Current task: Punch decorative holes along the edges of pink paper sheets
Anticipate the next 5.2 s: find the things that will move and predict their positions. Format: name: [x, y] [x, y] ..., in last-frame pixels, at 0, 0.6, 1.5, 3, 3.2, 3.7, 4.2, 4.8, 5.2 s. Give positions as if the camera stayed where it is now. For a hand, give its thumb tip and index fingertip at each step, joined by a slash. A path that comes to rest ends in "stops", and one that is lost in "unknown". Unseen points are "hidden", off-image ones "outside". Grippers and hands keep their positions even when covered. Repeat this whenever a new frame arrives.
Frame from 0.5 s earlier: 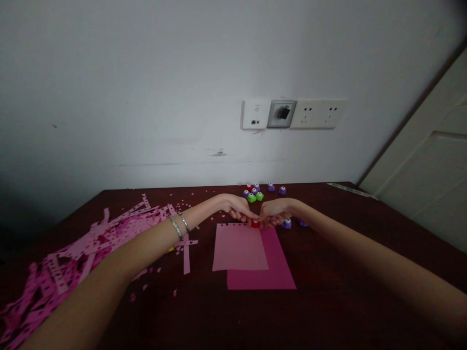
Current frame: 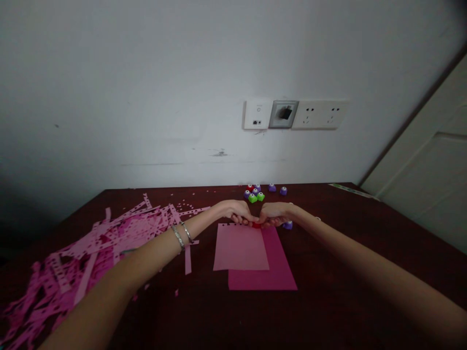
left hand: [261, 225]/[250, 225] [258, 255]/[251, 233] [265, 277]/[254, 241] [264, 277]/[254, 243] unknown
right hand: [258, 227]/[265, 227] [259, 219]/[267, 222] [263, 227]/[256, 222] stops

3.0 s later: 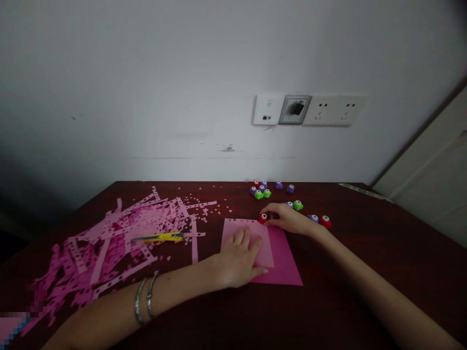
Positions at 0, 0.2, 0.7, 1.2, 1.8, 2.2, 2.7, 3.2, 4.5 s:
right hand: [267, 221]/[261, 217] [268, 220]/[260, 217] [266, 220]/[260, 217] [267, 220]/[261, 217] [266, 219]/[259, 215] [266, 223]/[260, 216] [266, 225]/[260, 216] [266, 212]/[273, 222] [264, 221]/[270, 224]

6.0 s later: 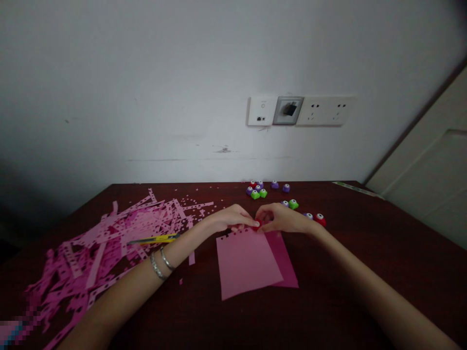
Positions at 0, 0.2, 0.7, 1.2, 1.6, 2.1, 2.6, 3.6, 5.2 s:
red craft punch: [260, 223] [259, 222] [257, 224] [259, 226] [258, 224] [257, 226] [257, 226] [258, 225] [270, 213]
left hand: [261, 225]/[255, 229] [260, 226]/[257, 227] [258, 228]/[257, 228] [260, 227]/[258, 227] [259, 227]/[258, 227] [257, 224]/[254, 225] [272, 287]/[261, 246] [278, 299]/[262, 246] [270, 299]/[272, 253]
right hand: [260, 231]/[257, 223] [260, 228]/[255, 228] [260, 227]/[259, 229] [260, 228]/[258, 228] [259, 229]/[257, 228] [261, 230]/[257, 225] [263, 233]/[256, 225] [262, 231]/[256, 224] [275, 213]/[272, 219]

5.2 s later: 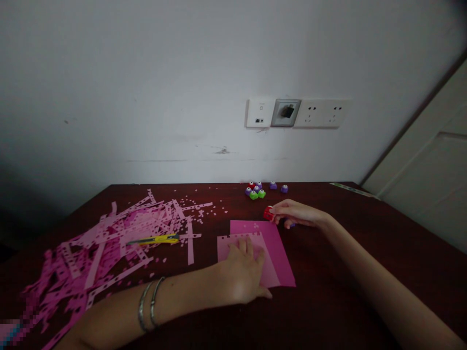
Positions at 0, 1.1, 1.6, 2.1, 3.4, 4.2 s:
red craft punch: [269, 213] hidden [276, 205] [310, 232] stops
left hand: [268, 298]/[270, 253] [245, 226]/[247, 227] [245, 226]/[247, 226] [256, 226]/[257, 220] [228, 207]/[234, 204] [242, 249]/[235, 234]

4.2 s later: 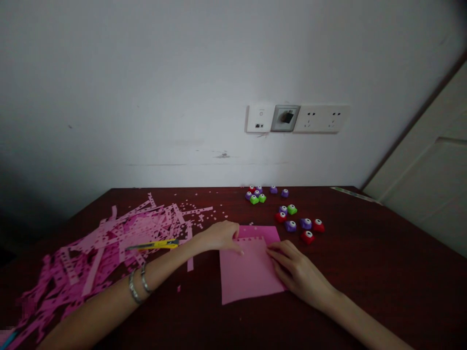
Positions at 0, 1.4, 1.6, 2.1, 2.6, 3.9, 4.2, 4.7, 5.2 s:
light pink paper sheet: [250, 267] [254, 251] [255, 251] [254, 252] [255, 251] [255, 260] [255, 258] [264, 260] [266, 254]
purple craft punch: [248, 195] [248, 195] [248, 194] [247, 203] [255, 217] stops
left hand: [243, 254]/[236, 239] [247, 199]/[252, 194] [247, 199]/[252, 195] [247, 208]/[247, 203] [255, 224]/[254, 218] [240, 236]/[238, 238] [234, 239]/[235, 241] [248, 225]/[247, 225] [251, 223]/[249, 224]
right hand: [277, 263]/[264, 253] [281, 240]/[273, 243] [280, 244]/[272, 247] [282, 247]/[272, 249] [280, 247]/[271, 249] [282, 242]/[273, 236] [271, 236]/[264, 230] [271, 230]/[267, 233] [273, 226]/[266, 229]

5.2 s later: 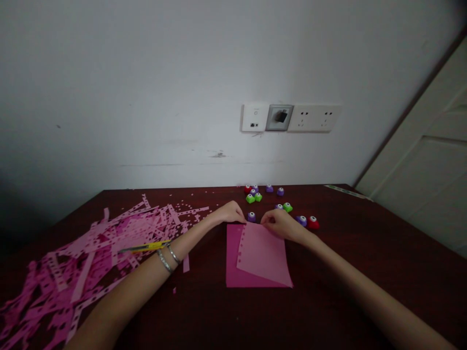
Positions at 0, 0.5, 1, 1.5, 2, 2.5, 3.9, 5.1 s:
light pink paper sheet: [263, 253] [265, 250] [265, 250] [264, 247] [267, 241] stops
left hand: [247, 223]/[245, 223] [246, 222]/[244, 224] [246, 221]/[245, 223] [245, 220]/[244, 221] [244, 217]/[244, 220] [244, 205]/[241, 210] [254, 209]/[246, 217] [252, 213]/[243, 218]
right hand: [269, 224]/[262, 228] [269, 222]/[261, 225] [268, 219]/[260, 223] [268, 217]/[259, 220] [266, 214]/[259, 218] [255, 207]/[260, 213] [250, 213]/[264, 222] [251, 211]/[259, 216]

